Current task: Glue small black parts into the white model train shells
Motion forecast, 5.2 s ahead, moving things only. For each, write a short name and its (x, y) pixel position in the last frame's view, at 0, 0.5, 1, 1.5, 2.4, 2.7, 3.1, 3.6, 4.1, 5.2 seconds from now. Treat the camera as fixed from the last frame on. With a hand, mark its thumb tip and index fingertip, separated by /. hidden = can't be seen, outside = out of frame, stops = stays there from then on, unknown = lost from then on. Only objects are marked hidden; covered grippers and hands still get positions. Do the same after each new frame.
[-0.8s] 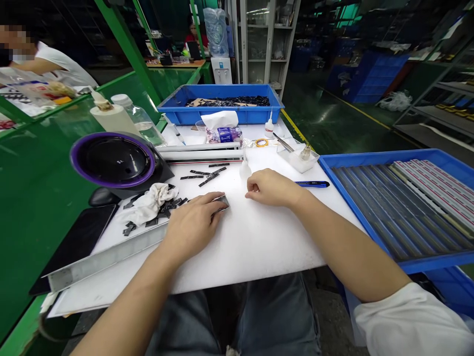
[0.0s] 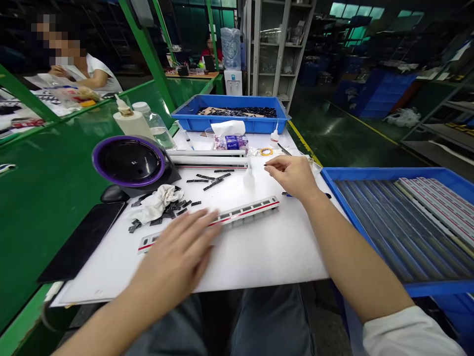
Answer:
white model train shell with red stripe: (215, 222) (200, 222) (197, 230) (211, 222) (211, 224) (206, 223) (204, 225) (224, 219) stops
small white needle-tip glue bottle: (249, 179) (249, 179) (249, 179) (249, 179) (230, 170) (181, 200) (175, 228) (164, 234) (164, 232) (167, 227)
left hand: (208, 250)/(227, 226) (147, 254)/(146, 220) (143, 260)/(142, 235) (148, 258)/(157, 248) (162, 248)/(156, 247) (167, 248)/(161, 247) stops
right hand: (268, 168)/(265, 168) (155, 244)/(149, 255) (155, 252)/(150, 261) (176, 243)/(174, 254) (221, 176)/(221, 159) (168, 204)/(175, 190) (147, 232)/(157, 229) (138, 240)/(145, 241) (138, 238)/(144, 241) (140, 234)/(149, 239)

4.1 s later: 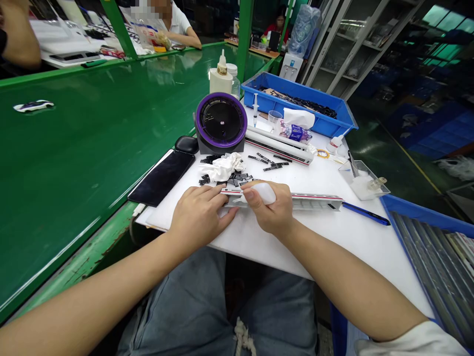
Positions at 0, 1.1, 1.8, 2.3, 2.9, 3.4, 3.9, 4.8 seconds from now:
white model train shell with red stripe: (294, 201) (296, 201) (294, 201) (278, 201) (276, 201) (276, 200) (276, 202) (280, 203)
small white needle-tip glue bottle: (261, 194) (265, 190) (264, 190) (363, 141) (314, 171) stops
thin applicator stick: hidden hidden hidden hidden hidden hidden (374, 178) (238, 206)
right hand: (244, 190)/(239, 194) (248, 188)/(243, 194) (245, 189)/(242, 195) (369, 138)/(355, 136) (313, 176)/(315, 171) (389, 161)/(396, 159) (385, 171)/(388, 172) (245, 208)/(243, 209)

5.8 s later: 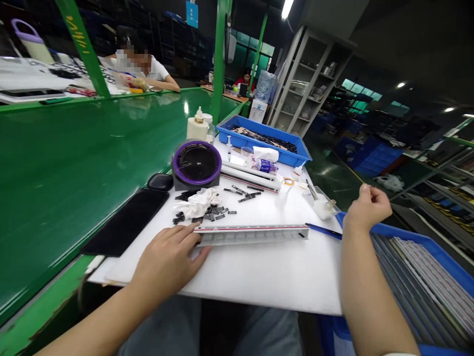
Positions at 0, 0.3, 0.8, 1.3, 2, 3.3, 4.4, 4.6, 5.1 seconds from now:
white model train shell with red stripe: (253, 234) (258, 230) (259, 230) (252, 235) (247, 233) (305, 192) (280, 233) (285, 236) (295, 232)
thin applicator stick: (338, 197) (368, 186) (344, 197) hidden hidden hidden hidden hidden hidden
left hand: (209, 245)/(201, 242) (210, 246)/(204, 239) (209, 245)/(204, 239) (209, 246)/(203, 240) (207, 239)/(196, 240) (216, 198)/(192, 151) (259, 216)/(254, 216) (249, 200)/(241, 198) (248, 201)/(242, 199)

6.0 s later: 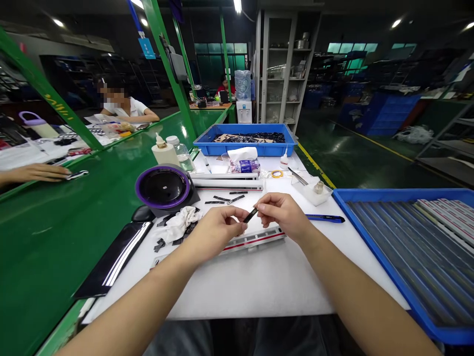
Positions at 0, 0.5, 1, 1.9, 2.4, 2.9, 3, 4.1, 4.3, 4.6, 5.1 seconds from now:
black plastic strip of parts: (250, 216) (266, 250) (261, 235) (253, 225) (230, 211) (250, 206) (251, 208) (247, 214) stops
left hand: (248, 226)/(249, 223) (268, 275)/(268, 266) (262, 257)/(264, 257) (259, 226)/(262, 229) (239, 207)/(236, 200) (246, 208)/(242, 211) (250, 212)/(248, 212) (229, 223)/(230, 211) (249, 223)/(250, 212) (246, 221)/(247, 214) (244, 226)/(246, 218)
right hand: (257, 205)/(256, 208) (280, 244)/(273, 235) (270, 235)/(264, 228) (260, 226)/(255, 228) (270, 203)/(270, 208) (259, 208)/(256, 203) (257, 208)/(255, 205) (251, 208)/(252, 215) (252, 208)/(256, 215) (252, 211)/(251, 216) (256, 219)/(246, 218)

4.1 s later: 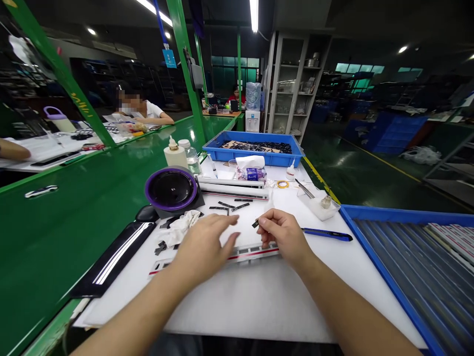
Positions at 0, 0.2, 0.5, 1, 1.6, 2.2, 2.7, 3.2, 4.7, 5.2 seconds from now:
white model train shell with red stripe: (233, 255) (233, 255) (233, 255) (233, 255) (233, 255) (223, 259) (191, 267) (159, 283) (165, 281) (169, 271)
small white needle-tip glue bottle: (270, 204) (270, 204) (270, 204) (270, 204) (270, 204) (270, 204) (270, 204) (270, 204) (283, 203) (281, 218)
black plastic strip of parts: (256, 224) (257, 225) (257, 225) (255, 227) (252, 237) (265, 217) hidden hidden (241, 238) (243, 239)
left hand: (235, 231)/(237, 218) (257, 233)/(258, 222) (254, 232)/(254, 224) (252, 236)/(253, 228) (253, 234)/(247, 252) (229, 264)/(240, 246) (195, 262)/(203, 253) (226, 266)/(232, 257) (234, 246)/(243, 245) (235, 248)/(245, 245)
right hand: (259, 218)/(259, 225) (260, 219)/(263, 226) (260, 221)/(258, 226) (264, 230)/(253, 228) (261, 234)/(249, 234) (270, 220)/(267, 219) (258, 252)/(254, 260) (254, 247)/(251, 254) (281, 201)/(278, 193) (276, 207)/(272, 221)

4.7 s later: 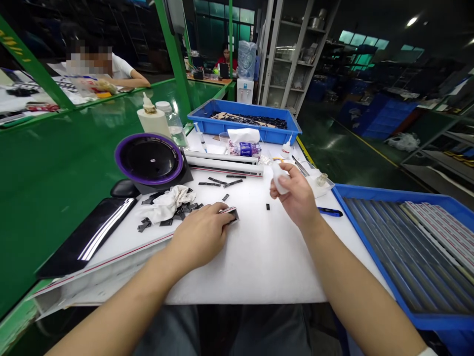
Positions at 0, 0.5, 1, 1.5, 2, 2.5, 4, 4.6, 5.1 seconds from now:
small white needle-tip glue bottle: (280, 178) (279, 192) (265, 201) (263, 201) (263, 201) (264, 200) (305, 163) (268, 183) (268, 183)
right hand: (278, 176)/(274, 168) (274, 180)/(267, 196) (252, 197)/(254, 210) (251, 196)/(252, 209) (249, 195)/(251, 209) (250, 195)/(252, 208) (304, 161)/(297, 157) (284, 174)/(291, 165) (329, 164)/(330, 167)

